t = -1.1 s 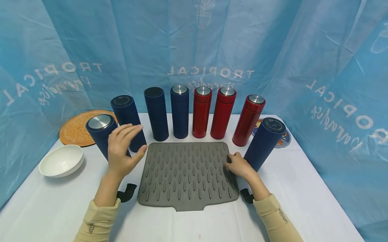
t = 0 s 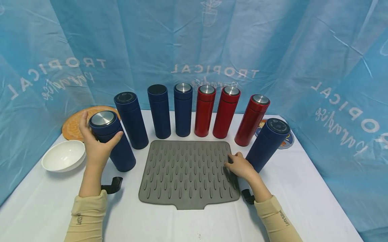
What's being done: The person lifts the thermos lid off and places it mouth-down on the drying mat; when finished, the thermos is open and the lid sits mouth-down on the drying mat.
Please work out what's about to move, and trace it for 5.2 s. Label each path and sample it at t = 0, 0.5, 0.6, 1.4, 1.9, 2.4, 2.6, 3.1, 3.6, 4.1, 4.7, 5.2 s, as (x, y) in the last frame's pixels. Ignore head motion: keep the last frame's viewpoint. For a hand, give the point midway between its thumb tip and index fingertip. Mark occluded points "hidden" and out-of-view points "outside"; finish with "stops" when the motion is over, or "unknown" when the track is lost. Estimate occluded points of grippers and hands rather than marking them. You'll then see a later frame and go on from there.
navy blue thermos body: (116, 146) (116, 146) (116, 146) (116, 144) (120, 143) (137, 144) (142, 145) (145, 148) (153, 147) (157, 147) (159, 148) (169, 144)
navy thermos lid with steel top: (104, 122) (104, 122) (104, 122) (106, 122) (113, 122) (152, 132) (164, 137) (184, 144) (192, 147) (196, 147) (199, 148) (207, 145)
left hand: (101, 122) (110, 129) (112, 131) (113, 132) (118, 129) (145, 138) (154, 141) (169, 144) (177, 147) (181, 148) (181, 148) (171, 145)
right hand: (222, 159) (222, 158) (222, 159) (222, 159) (222, 158) (219, 154) (214, 148) (204, 138) (198, 135) (193, 137) (194, 139) (202, 135)

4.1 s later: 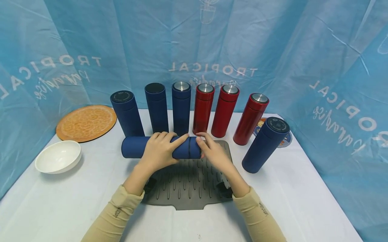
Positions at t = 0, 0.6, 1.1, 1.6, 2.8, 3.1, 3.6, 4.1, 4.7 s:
navy blue thermos body: (155, 147) (158, 148) (168, 144) (169, 144) (167, 145) stops
navy thermos lid with steel top: (195, 147) (198, 147) (206, 144) stops
left hand: (180, 148) (180, 147) (170, 145) (170, 145) (168, 145) stops
right hand: (192, 136) (192, 138) (201, 135) (201, 135) (198, 137) (198, 138) (198, 141) stops

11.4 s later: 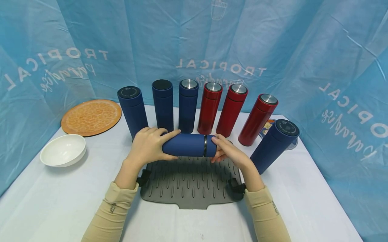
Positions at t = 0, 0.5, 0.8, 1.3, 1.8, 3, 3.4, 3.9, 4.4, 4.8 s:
navy blue thermos body: (171, 145) (171, 144) (171, 144) (171, 144) (171, 142) (136, 130) (123, 137) (121, 142) stops
navy thermos lid with steel top: (212, 146) (211, 145) (211, 145) (213, 145) (219, 143) (220, 139) (219, 139) (218, 140) (217, 141) (213, 139)
right hand: (208, 139) (207, 140) (206, 144) (210, 145) (215, 140) (217, 136) (215, 136) (214, 137) (213, 138) (208, 136)

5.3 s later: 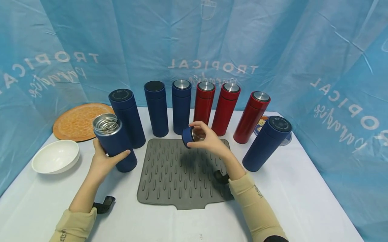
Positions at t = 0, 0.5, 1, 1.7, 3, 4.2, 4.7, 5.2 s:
navy thermos lid with steel top: (190, 137) (175, 136) (165, 137) (159, 142) (157, 146) stops
right hand: (185, 134) (167, 133) (158, 135) (153, 141) (151, 142) (207, 127) (216, 132) (218, 137)

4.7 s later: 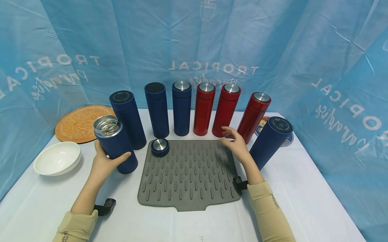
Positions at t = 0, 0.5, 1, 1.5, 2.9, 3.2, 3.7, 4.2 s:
left hand: (114, 144) (114, 144) (114, 144) (102, 136) (149, 120) (147, 119) (138, 115) (128, 108)
right hand: (216, 133) (219, 138) (219, 147) unknown

